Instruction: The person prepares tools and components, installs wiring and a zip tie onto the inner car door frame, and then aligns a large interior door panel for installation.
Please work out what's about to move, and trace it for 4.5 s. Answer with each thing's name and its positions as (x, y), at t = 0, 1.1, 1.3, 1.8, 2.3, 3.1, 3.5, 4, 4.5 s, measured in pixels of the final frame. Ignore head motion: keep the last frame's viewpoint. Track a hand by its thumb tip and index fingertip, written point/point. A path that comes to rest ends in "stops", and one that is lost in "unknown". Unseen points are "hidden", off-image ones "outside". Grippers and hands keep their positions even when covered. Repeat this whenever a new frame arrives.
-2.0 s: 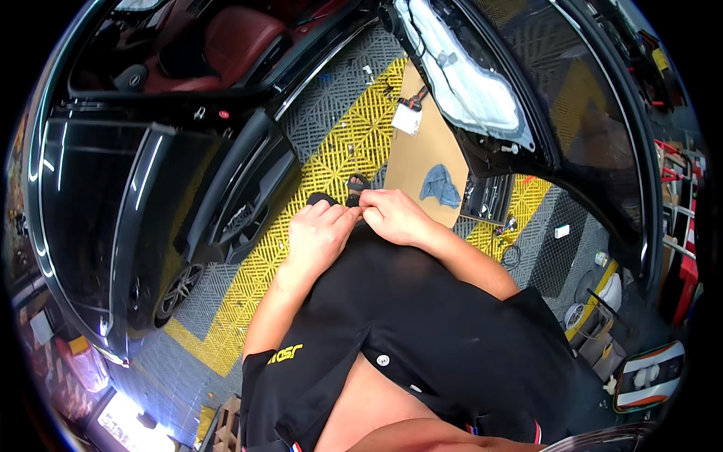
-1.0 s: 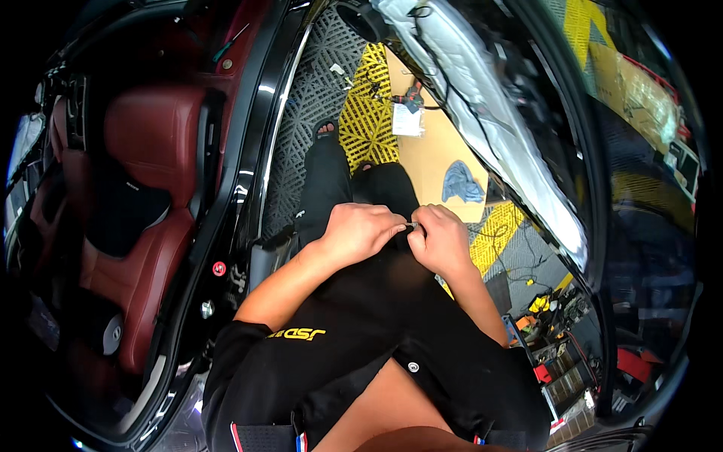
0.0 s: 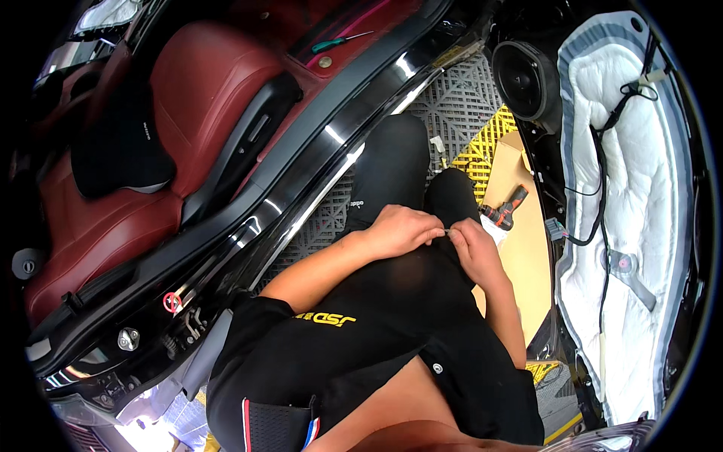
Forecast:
black and orange cordless drill: (503, 211) (506, 204) (500, 218) (468, 326) (484, 278) (474, 303) (473, 313) (479, 310) (483, 303)
metal drill bit: (446, 231) (410, 196) (434, 183) (506, 268) (517, 316) stops
left hand: (438, 236)/(436, 234) (398, 201)/(407, 193) (421, 195)/(428, 183) (498, 270)/(500, 258) (503, 242)/(499, 250) (500, 287)/(494, 288) (500, 305)/(495, 304) (504, 305)/(498, 302) (509, 298)/(502, 297)
right hand: (453, 231)/(455, 233) (493, 215)/(495, 208) (486, 237)/(492, 224) (462, 319)/(467, 322) (463, 303)/(490, 279) (453, 300)/(488, 303) (451, 306)/(483, 315) (465, 304)/(492, 316) (462, 301)/(494, 306)

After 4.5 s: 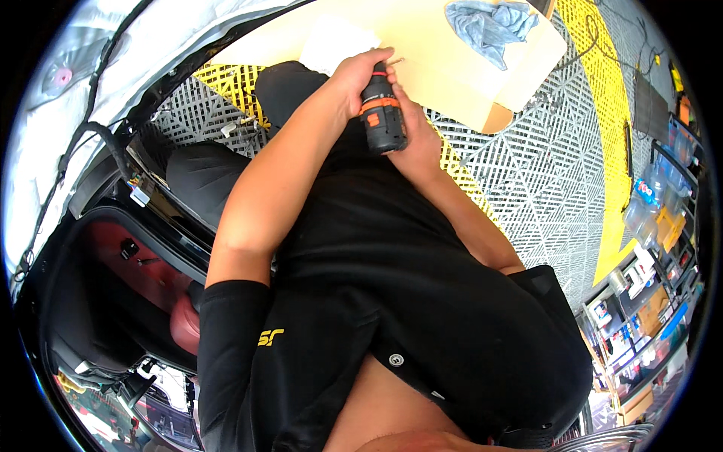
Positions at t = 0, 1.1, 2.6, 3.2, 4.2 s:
black and orange cordless drill: (382, 112) (262, 223) (261, 209) (214, 228) (178, 270)
metal drill bit: (395, 61) (391, 63) (256, 136) (167, 250) (121, 300)
left hand: (391, 52)/(389, 63) (208, 198)/(215, 215) (264, 181)/(245, 167) (225, 219)/(191, 204) (133, 266)/(142, 262)
right hand: (380, 138)/(397, 85) (360, 74)/(362, 78) (274, 129)/(271, 116) (199, 236)/(181, 227) (184, 251)/(148, 257)

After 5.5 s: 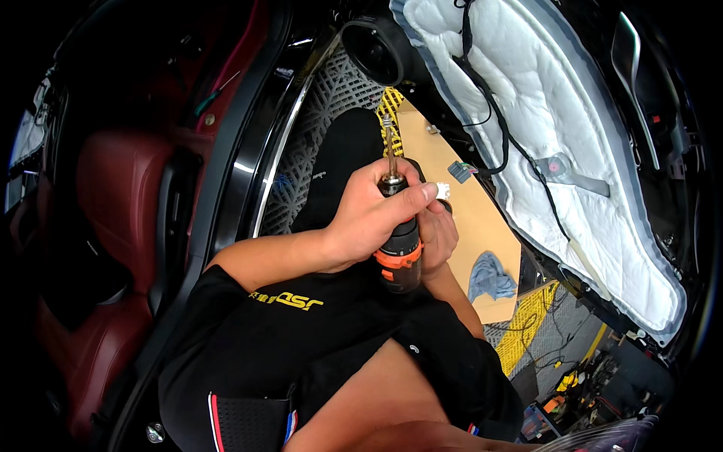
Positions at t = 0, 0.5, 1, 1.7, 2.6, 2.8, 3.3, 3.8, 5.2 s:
black and orange cordless drill: (398, 243) (425, 246) (665, 374) hidden hidden hidden hidden hidden hidden
metal drill bit: (389, 141) (380, 144) (658, 208) hidden hidden hidden hidden hidden hidden
left hand: (430, 189)/(418, 191) (400, 174)/(430, 163) (621, 27)/(560, 48) (654, 81)/(612, 88) (640, 81)/(622, 78) (641, 80)/(622, 79) (639, 82)/(614, 78) (639, 83)/(617, 78) (631, 88)/(613, 86)
right hand: (409, 215)/(418, 204) (425, 254)/(436, 211) (628, 429)/(650, 375) unknown

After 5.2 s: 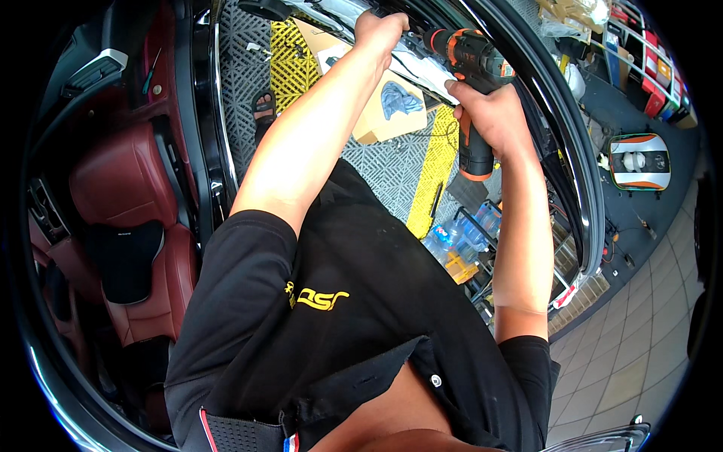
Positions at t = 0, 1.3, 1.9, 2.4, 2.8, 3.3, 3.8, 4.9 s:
black and orange cordless drill: (474, 70) (474, 68) (474, 69) (474, 68) (478, 75) (455, 191) (439, 219) (382, 181)
metal drill bit: (413, 33) (414, 33) (414, 33) (414, 33) (415, 88) (415, 148) hidden hidden
left hand: (407, 21)/(401, 17) (402, 20)/(402, 20) (403, 21)/(402, 23) (403, 21)/(402, 21) (411, 23)/(406, 20) (406, 18)/(398, 16) (407, 29)/(390, 21) (264, 131)/(252, 119)
right hand: (449, 88)/(454, 88) (448, 87)/(452, 87) (448, 88)/(452, 87) (449, 88)/(453, 90) (461, 101)/(464, 93) (439, 215)/(445, 205) (436, 236)/(443, 227) (385, 198)/(389, 178)

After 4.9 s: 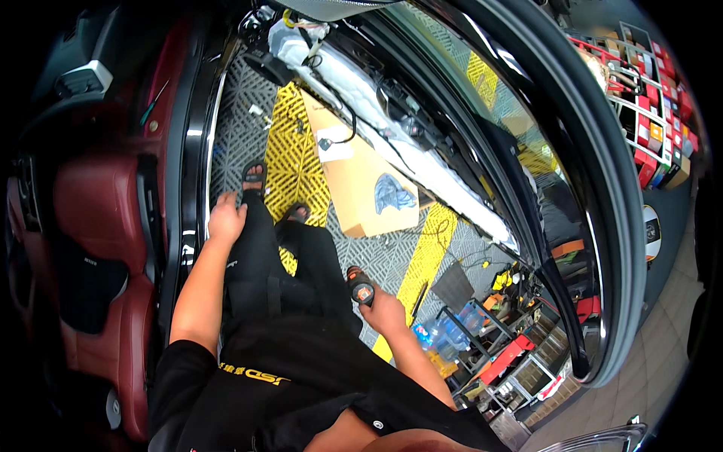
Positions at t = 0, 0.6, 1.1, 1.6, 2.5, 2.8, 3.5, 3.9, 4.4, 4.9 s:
black and orange cordless drill: (361, 288) (344, 218) (342, 211) (326, 220) (292, 265) stops
metal drill bit: hidden hidden (357, 214) (345, 221) (340, 225) (340, 225) hidden hidden hidden hidden
foam-lined cardboard box with lid: (361, 175) (361, 175) (361, 175) (361, 175) (405, 178) (406, 184) (392, 208) (399, 210) stops
short white connector cable: hidden hidden hidden hidden hidden hidden hidden (390, 205) (390, 222) (394, 230)
left hand: (243, 207)/(234, 191) (261, 128)/(254, 114) (292, 102)/(292, 85) (252, 124)/(246, 104) (276, 140)/(268, 121) (280, 127)/(277, 110) (267, 110)/(261, 100) (289, 110)/(276, 108) (344, 161)/(351, 152) (358, 173)/(364, 168)
right hand: (363, 307)/(371, 284) (338, 220)/(341, 223) (328, 218)/(342, 213) (330, 226)/(337, 225) (407, 206)/(412, 202) (407, 215)/(410, 211) (370, 259)/(370, 260) (388, 212)/(388, 211) (389, 227)/(387, 228) (386, 241)/(382, 238)

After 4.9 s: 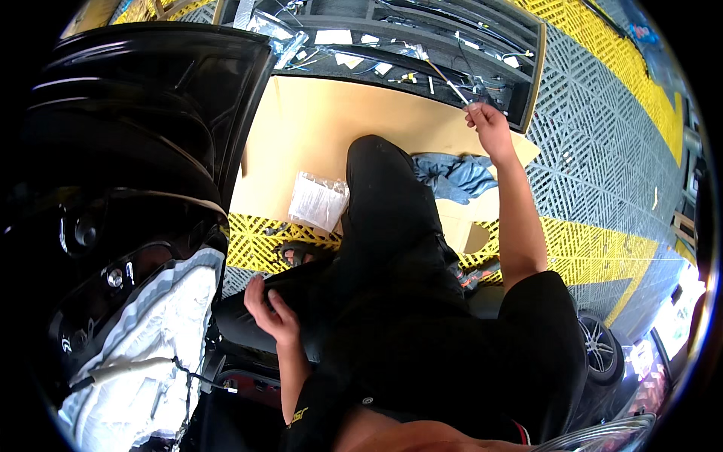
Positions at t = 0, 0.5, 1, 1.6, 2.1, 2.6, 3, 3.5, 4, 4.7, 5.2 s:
short white connector cable: (445, 80) (309, 256) (314, 291) (308, 180) (359, 225) (329, 250) (314, 274) (314, 275) (310, 277) (317, 280) (320, 284)
strip of white adhesive pads: (333, 37) (333, 37) (333, 37) (362, 126) (393, 184) (509, 74) (486, 81) stops
long black wrapped trim strip: (378, 55) (378, 55) (378, 55) (378, 55) (378, 55) (378, 55) (376, 52) (410, 31) (405, 52) (396, 56) (396, 56)
silvery plastic parts bag: (275, 36) (275, 36) (275, 36) (275, 36) (275, 36) (275, 36) (275, 36) (275, 36) (275, 36) (276, 52) (292, 72)
left hand: (269, 291)/(261, 278) (289, 230)/(299, 217) (290, 251)/(303, 253) (316, 173)/(325, 171) (362, 183)/(353, 186) (310, 207)/(313, 210) (281, 244)/(289, 244) (285, 245)/(293, 244) (286, 246)/(295, 247) (303, 246)/(312, 247) (313, 240)/(322, 243)
right hand: (470, 107)/(463, 112) (363, 203)/(362, 198) (357, 47)/(363, 40) (377, 128)/(378, 121) (417, 150)/(420, 146) (502, 73)/(503, 69) (431, 74)/(427, 60) (455, 62)/(455, 41) (454, 81)/(453, 63) (285, 94)/(288, 94) (320, 114)/(311, 104)

